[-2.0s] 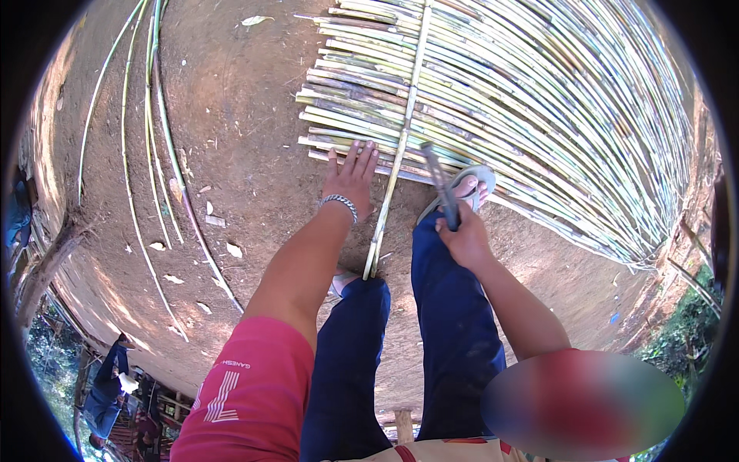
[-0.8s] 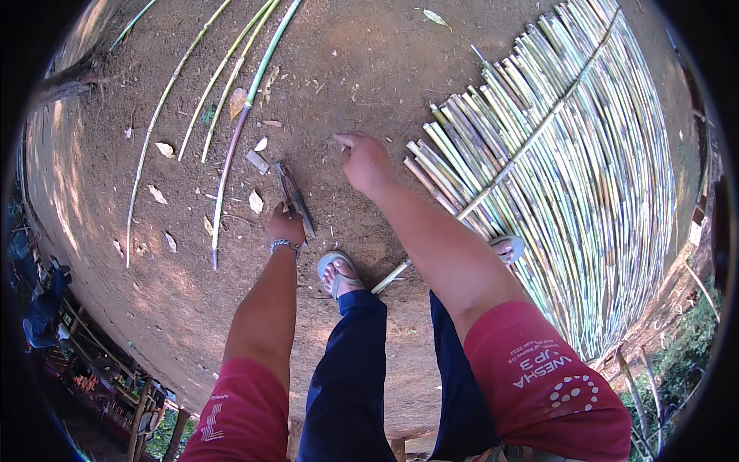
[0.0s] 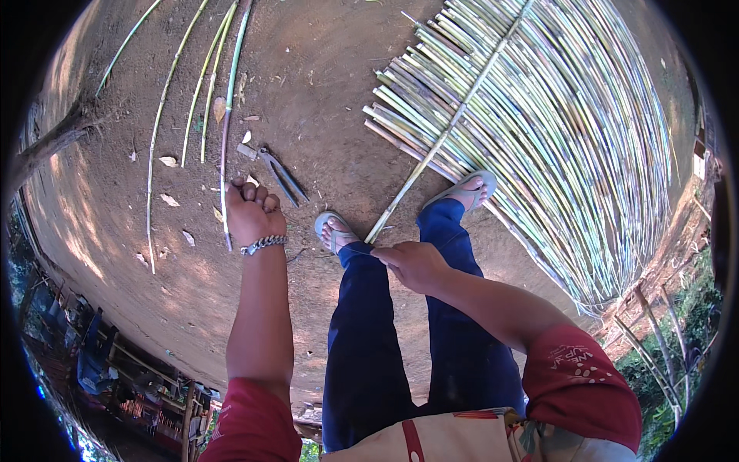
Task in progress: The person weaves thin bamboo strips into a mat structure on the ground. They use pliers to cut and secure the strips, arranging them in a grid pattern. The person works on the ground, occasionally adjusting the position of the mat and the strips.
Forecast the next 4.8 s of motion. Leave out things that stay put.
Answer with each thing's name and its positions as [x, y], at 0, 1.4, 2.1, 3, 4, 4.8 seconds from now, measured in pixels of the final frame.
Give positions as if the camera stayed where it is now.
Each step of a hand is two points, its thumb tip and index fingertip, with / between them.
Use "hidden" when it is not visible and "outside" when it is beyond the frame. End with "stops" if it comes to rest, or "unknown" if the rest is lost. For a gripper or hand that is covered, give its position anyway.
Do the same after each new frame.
thin binding wire: hidden [460, 273] [419, 195] [418, 191] [414, 184] [416, 184]
left hand: [227, 185]/[242, 183] [400, 216]/[415, 210] [397, 192]/[386, 187] [396, 199]/[392, 191] stops
right hand: [388, 262]/[378, 254] [538, 254]/[541, 238] [442, 193]/[436, 188] [428, 186]/[426, 182] [421, 179]/[426, 181] [420, 180]/[421, 178]

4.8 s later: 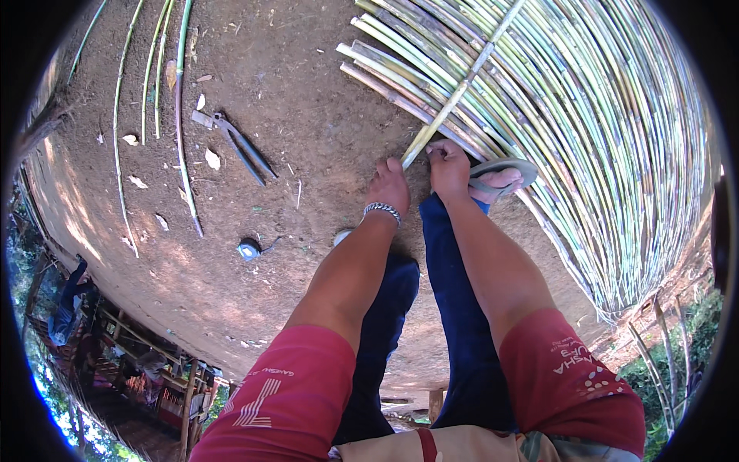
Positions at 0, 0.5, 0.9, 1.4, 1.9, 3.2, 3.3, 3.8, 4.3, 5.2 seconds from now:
thin binding wire: [423, 157] [423, 163] [429, 158] [431, 156] [426, 151] [424, 149] [424, 147] [431, 153] [434, 150] [441, 157]
left hand: [395, 184]/[390, 168] [398, 153]/[388, 149] [405, 120]/[399, 122] [401, 120]/[397, 121] [397, 115]/[394, 114] [406, 123]/[403, 119] [406, 123]/[404, 120] [409, 117]/[407, 114] [415, 122]/[412, 122] [436, 148]/[434, 130]
right hand: [429, 152]/[430, 150] [437, 154]/[437, 150] [438, 154]/[435, 150] [445, 158]/[443, 155] [436, 149]/[435, 149] [431, 144]/[428, 142] [430, 142]/[429, 141] [435, 136]/[432, 137] [437, 142]/[431, 139] [440, 155]/[437, 158]

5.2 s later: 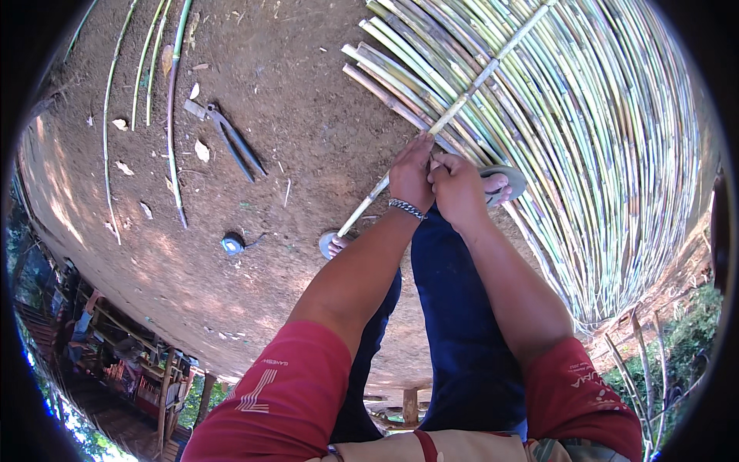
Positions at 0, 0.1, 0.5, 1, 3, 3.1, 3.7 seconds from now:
dark-handled metal pliers: [234, 140] [234, 140] [234, 140] [234, 140] [234, 140] [234, 140] [258, 174]
thin binding wire: [434, 167] [434, 170] [462, 228] [467, 232] [539, 229] [539, 227] hidden
left hand: [430, 158]/[430, 140] [428, 155]/[430, 139] [422, 144]/[423, 141] [425, 127]/[422, 122] [293, 166]/[278, 160] [280, 161]/[262, 157] [291, 173]/[300, 173]
right hand: [434, 166]/[430, 168] [435, 165]/[432, 167] [433, 141]/[431, 144] [438, 155]/[435, 147] [445, 133]/[456, 135] [446, 133]/[456, 134] [577, 149]/[585, 134]

